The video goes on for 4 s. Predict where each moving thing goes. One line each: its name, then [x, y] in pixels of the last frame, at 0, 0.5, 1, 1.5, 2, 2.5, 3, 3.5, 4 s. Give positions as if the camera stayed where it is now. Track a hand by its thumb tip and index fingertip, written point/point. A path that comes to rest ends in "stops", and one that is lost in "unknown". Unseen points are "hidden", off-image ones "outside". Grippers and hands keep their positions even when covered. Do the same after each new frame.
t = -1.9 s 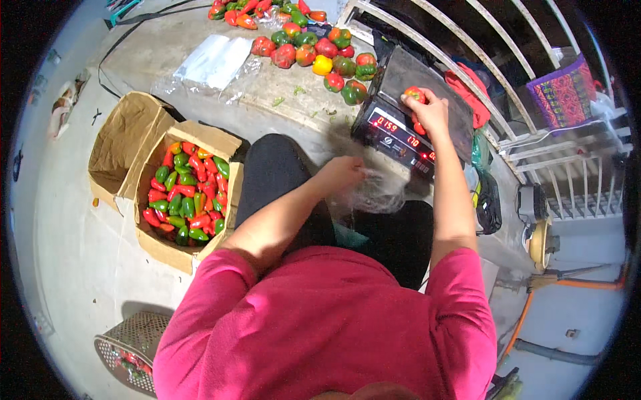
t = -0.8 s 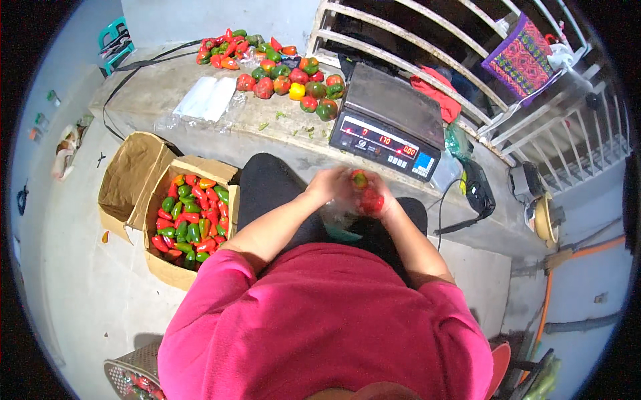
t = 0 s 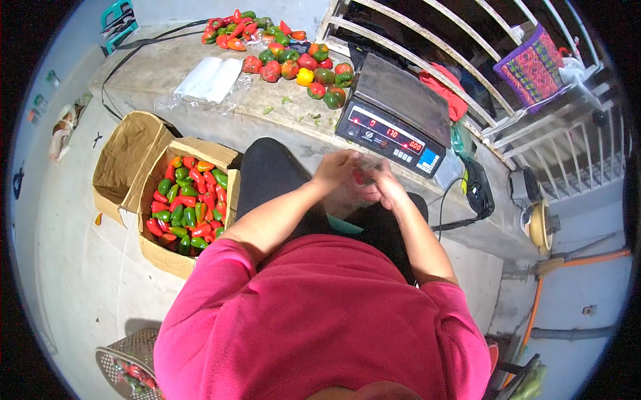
handful of red peppers: [361, 180] [363, 181] [366, 183] [369, 184] [401, 212] [432, 285] [395, 220] [420, 193] [425, 205]
clear plastic bag: [351, 191] [353, 188] [382, 170] [381, 167] [409, 200] [440, 249] [396, 186] [410, 172] [416, 186]
left hand: [357, 156]/[359, 158] [352, 147]/[363, 155] [350, 148]/[358, 155] [355, 194]/[367, 155] [363, 215]/[385, 167] [378, 290]/[422, 258] [420, 166]/[398, 191] [410, 135]/[409, 164] [438, 164]/[424, 167]
right hand: [369, 163]/[360, 166] [365, 177]/[375, 173] [403, 137]/[410, 142] [418, 114]/[429, 130] [444, 140]/[444, 143] [535, 146]/[519, 142] [556, 129]/[587, 104] [413, 222]/[437, 182] [426, 196]/[414, 235]

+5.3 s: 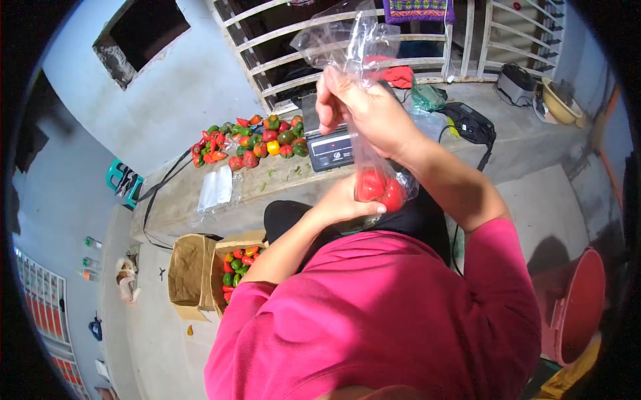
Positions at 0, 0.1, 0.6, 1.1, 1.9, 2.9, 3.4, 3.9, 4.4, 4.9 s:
handful of red peppers: [379, 190] [376, 191] [371, 224] [336, 194] [327, 217] [278, 232] [291, 234] [269, 251] [291, 252] [290, 240]
clear plastic bag: [373, 165] [371, 166] [358, 200] [318, 173] [342, 146] [295, 199] [291, 231] [296, 216] [289, 238] [302, 204]
left hand: [382, 209]/[380, 178] [380, 209]/[379, 178] [378, 243]/[402, 213] [313, 151]/[325, 176] [350, 189]/[356, 188] [296, 198]/[303, 215] [320, 211]/[325, 212] [297, 225]/[292, 230] [315, 221]/[320, 206] [314, 212]/[305, 206]
right hand: [331, 75]/[322, 104] [318, 78]/[310, 110] [282, 128]/[283, 153] [354, 159]/[346, 152] [333, 247]/[309, 229] [436, 83]/[434, 79] [328, 223]/[291, 205] [372, 179]/[375, 171] [302, 263]/[274, 239] [366, 149]/[357, 147]

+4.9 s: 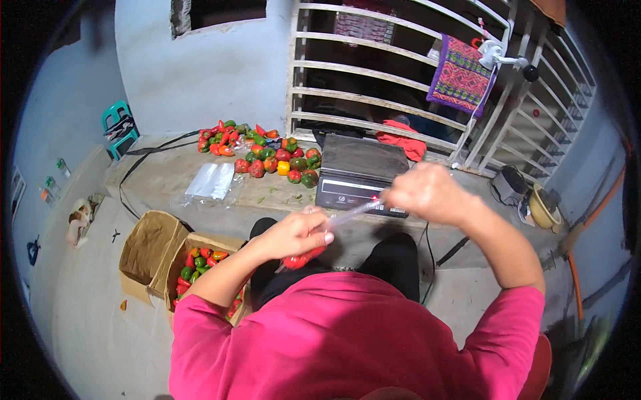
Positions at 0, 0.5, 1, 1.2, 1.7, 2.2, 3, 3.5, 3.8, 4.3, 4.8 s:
handful of red peppers: [302, 257] [414, 203] [369, 209] [331, 259] [340, 192] [369, 207] [368, 213] [354, 222] [362, 215] [328, 228] [323, 256]
clear plastic bag: [325, 229] [412, 190] [374, 197] [340, 242] [335, 190] [348, 187] [348, 190] [348, 207] [351, 205] [336, 207] [342, 231]
left hand: [331, 240]/[320, 232] [377, 283]/[388, 267] [361, 209]/[364, 170] [360, 242]/[377, 235] [314, 149]/[322, 165] [353, 171]/[349, 178] [355, 183]/[347, 195] [345, 186]/[352, 202] [344, 183]/[353, 203] [353, 192]/[344, 211] [354, 213]/[335, 236]
right hand: [401, 203]/[396, 199] [392, 109]/[401, 108] [413, 127]/[427, 125] [397, 128]/[414, 123] [349, 225]/[340, 184] [365, 199]/[355, 212] [385, 198]/[355, 213] [371, 228]/[368, 210] [365, 237]/[379, 197] [372, 191]/[360, 189] [441, 155]/[438, 153]

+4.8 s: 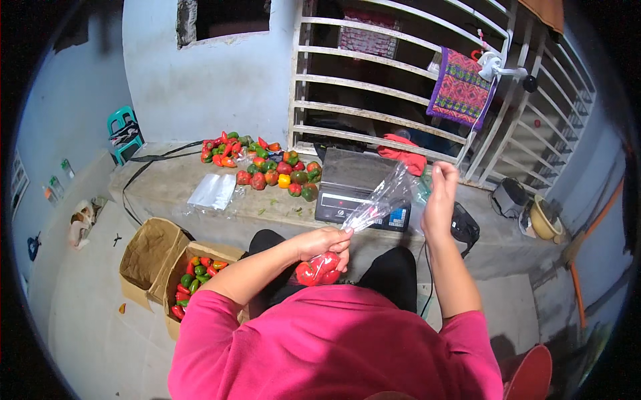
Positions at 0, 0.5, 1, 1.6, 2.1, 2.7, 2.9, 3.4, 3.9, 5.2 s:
handful of red peppers: [319, 269] [296, 280] [347, 222] [370, 203] [355, 259] [386, 196] [346, 212] [325, 257] [339, 278] [333, 279]
clear plastic bag: [338, 245] [305, 276] [353, 203] [374, 196] [361, 246] [388, 190] [351, 206] [326, 247] [338, 274] [335, 272]
left hand: [350, 227]/[331, 250] [343, 262]/[324, 286] [356, 226]/[346, 204] [339, 213]/[341, 185] [366, 244]/[392, 247] [352, 230]/[355, 213] [341, 207]/[343, 178] [328, 219]/[333, 230] [344, 245]/[348, 253] [343, 249]/[347, 263]
right hand: [436, 170]/[433, 167] [371, 260]/[365, 256] [401, 152]/[405, 152] [428, 143]/[428, 140] [400, 142]/[402, 138] [403, 151]/[402, 147] [390, 168]/[389, 163] [383, 190]/[394, 190] [341, 255]/[333, 242] [347, 254]/[347, 242]

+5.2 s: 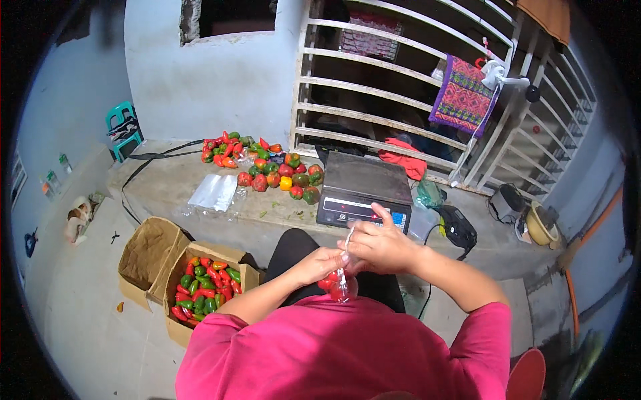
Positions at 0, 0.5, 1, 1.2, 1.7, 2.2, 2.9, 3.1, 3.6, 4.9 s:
handful of red peppers: [339, 285] [371, 252] [405, 214] [351, 255] [354, 248] [374, 252] [362, 253] [363, 213] [367, 203] [368, 272]
clear plastic bag: [340, 278] [361, 211] [407, 209] [363, 237] [356, 241] [373, 249] [363, 251] [363, 213] [364, 206] [368, 269]
left hand: [348, 256]/[351, 269] [353, 238]/[347, 227] [358, 246]/[362, 230] [371, 242]/[375, 229] [360, 228]/[354, 228] [375, 219]/[374, 221] [369, 222]/[364, 226] [351, 201]/[352, 205] [353, 203]/[354, 207] [371, 253]/[372, 253]
right hand: [353, 262]/[352, 250] [396, 178]/[411, 175] [430, 172]/[440, 170] [422, 185]/[434, 182] [423, 196]/[428, 205] [370, 258]/[366, 256] [381, 227]/[376, 236] [384, 212]/[379, 222] [377, 218]/[370, 228] [375, 254]/[375, 257]

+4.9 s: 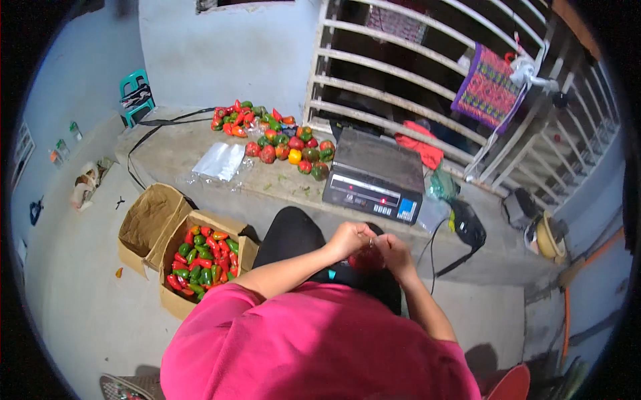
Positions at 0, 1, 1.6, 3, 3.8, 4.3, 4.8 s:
handful of red peppers: [367, 258] [357, 270] [365, 269] [349, 265] [179, 239] hidden hidden
clear plastic bag: [367, 255] [356, 265] [366, 265] [351, 262] [179, 239] hidden hidden
left hand: [372, 238]/[373, 239] [353, 240]/[354, 241] [365, 246]/[364, 250] [354, 245]/[357, 235] [164, 232]/[172, 229] [204, 207]/[208, 208] [306, 225]/[304, 223]
right hand: [376, 240]/[375, 244] [357, 245]/[363, 244] [367, 246]/[373, 244] [357, 237]/[359, 233] [367, 249]/[369, 242] [367, 247]/[371, 240] [398, 232]/[410, 213]

